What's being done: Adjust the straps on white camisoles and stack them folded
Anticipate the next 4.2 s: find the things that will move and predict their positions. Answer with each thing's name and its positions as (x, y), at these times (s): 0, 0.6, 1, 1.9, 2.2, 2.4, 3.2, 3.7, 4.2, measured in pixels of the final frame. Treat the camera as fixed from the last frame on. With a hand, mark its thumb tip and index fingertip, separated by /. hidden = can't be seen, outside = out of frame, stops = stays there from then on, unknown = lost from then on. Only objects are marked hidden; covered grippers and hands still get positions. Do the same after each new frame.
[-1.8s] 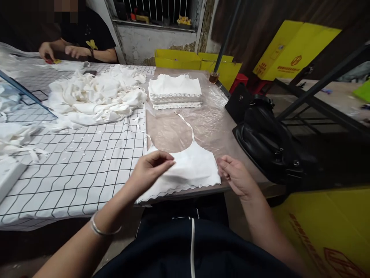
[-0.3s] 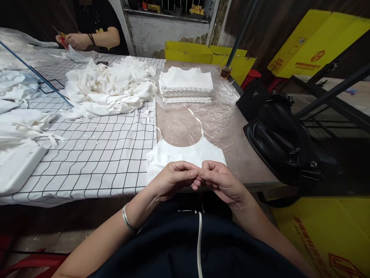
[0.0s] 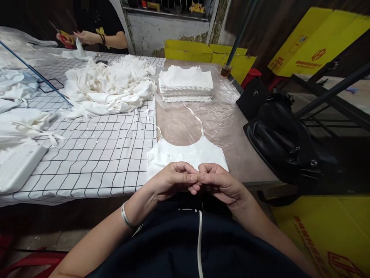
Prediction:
left hand: (199, 179)/(196, 179) (197, 181)/(195, 180) (197, 183)/(195, 181) (189, 178)/(201, 174) (190, 184)/(203, 178) (189, 185)/(201, 175) (181, 180)/(192, 179) (182, 195)/(204, 189) (269, 217)/(300, 218)
right hand: (197, 178)/(207, 181) (195, 179)/(203, 186) (193, 180)/(205, 187) (195, 178)/(199, 181) (195, 181)/(203, 183) (194, 181)/(203, 188) (188, 179)/(201, 190) (192, 196)/(195, 196) (286, 232)/(278, 236)

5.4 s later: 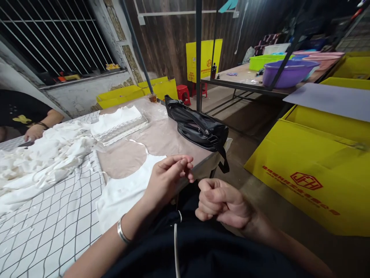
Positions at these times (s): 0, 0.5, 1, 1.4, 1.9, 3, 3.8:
white camisole: (126, 190) (126, 190) (126, 190) (126, 190) (134, 187) (137, 184) (115, 185)
left hand: (191, 165)/(196, 165) (177, 179)/(172, 181) (171, 193)/(166, 190) (162, 195)/(153, 204) (103, 216)/(106, 209) unknown
right hand: (204, 191)/(217, 196) (176, 178)/(169, 176) (170, 186)/(169, 192) (168, 171)/(173, 182) (171, 167)/(176, 170) (122, 217)/(113, 210) (87, 153)/(96, 156)

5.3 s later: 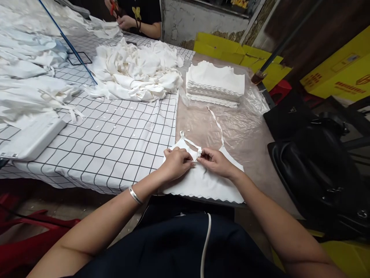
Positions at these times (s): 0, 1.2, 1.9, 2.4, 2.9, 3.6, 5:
white camisole: (202, 178) (201, 174) (206, 173) (204, 175) (206, 174) (224, 182) (204, 177)
left hand: (195, 164)/(190, 166) (195, 204)/(196, 181) (185, 192)/(185, 166) (221, 121)/(216, 124) unknown
right hand: (197, 159)/(201, 161) (191, 141)/(193, 134) (195, 116)/(201, 115) (219, 178)/(222, 184) (217, 179)/(220, 183) (274, 147)/(257, 149) (227, 166)/(230, 168)

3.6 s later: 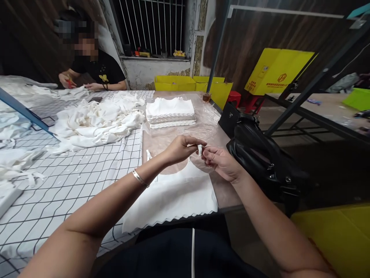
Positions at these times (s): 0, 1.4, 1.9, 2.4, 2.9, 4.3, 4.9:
white camisole: (173, 195) (172, 197) (172, 196) (172, 195) (172, 193) (170, 106) (168, 107)
left hand: (196, 148)/(207, 147) (191, 183)/(187, 186) (190, 181)/(185, 187) (189, 182)/(186, 180) (133, 208)/(123, 217) (151, 113)/(150, 109) (152, 93)/(149, 93)
right hand: (202, 151)/(200, 156) (193, 178)/(196, 179) (187, 178)/(191, 179) (183, 151)/(186, 146) (205, 197)/(216, 196) (188, 109)/(195, 104) (191, 111)/(192, 106)

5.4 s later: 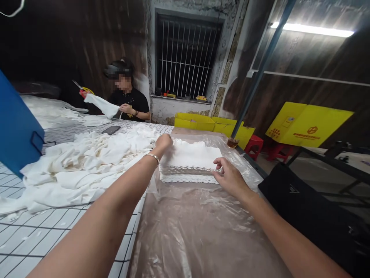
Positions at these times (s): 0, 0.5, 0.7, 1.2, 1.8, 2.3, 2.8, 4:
white camisole: hidden hidden (107, 183) (84, 168) outside (194, 274) outside outside
left hand: (174, 143)/(172, 137) (126, 143)/(125, 144) (110, 179)/(103, 178) (78, 128)/(80, 134) unknown
right hand: (214, 171)/(214, 164) (221, 190)/(222, 180) (230, 212)/(232, 198) outside/(233, 250) (168, 209)/(188, 220) (295, 263)/(318, 275) unknown

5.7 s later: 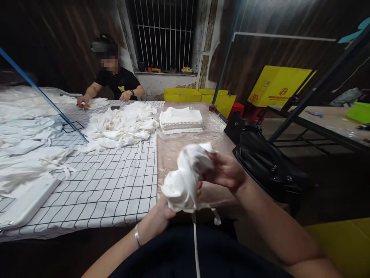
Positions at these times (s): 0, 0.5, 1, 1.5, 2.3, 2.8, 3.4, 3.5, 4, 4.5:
white camisole: (186, 178) (200, 165) (215, 151) (211, 146) (184, 143) (181, 139) (167, 139) (163, 136) (188, 173) (198, 179)

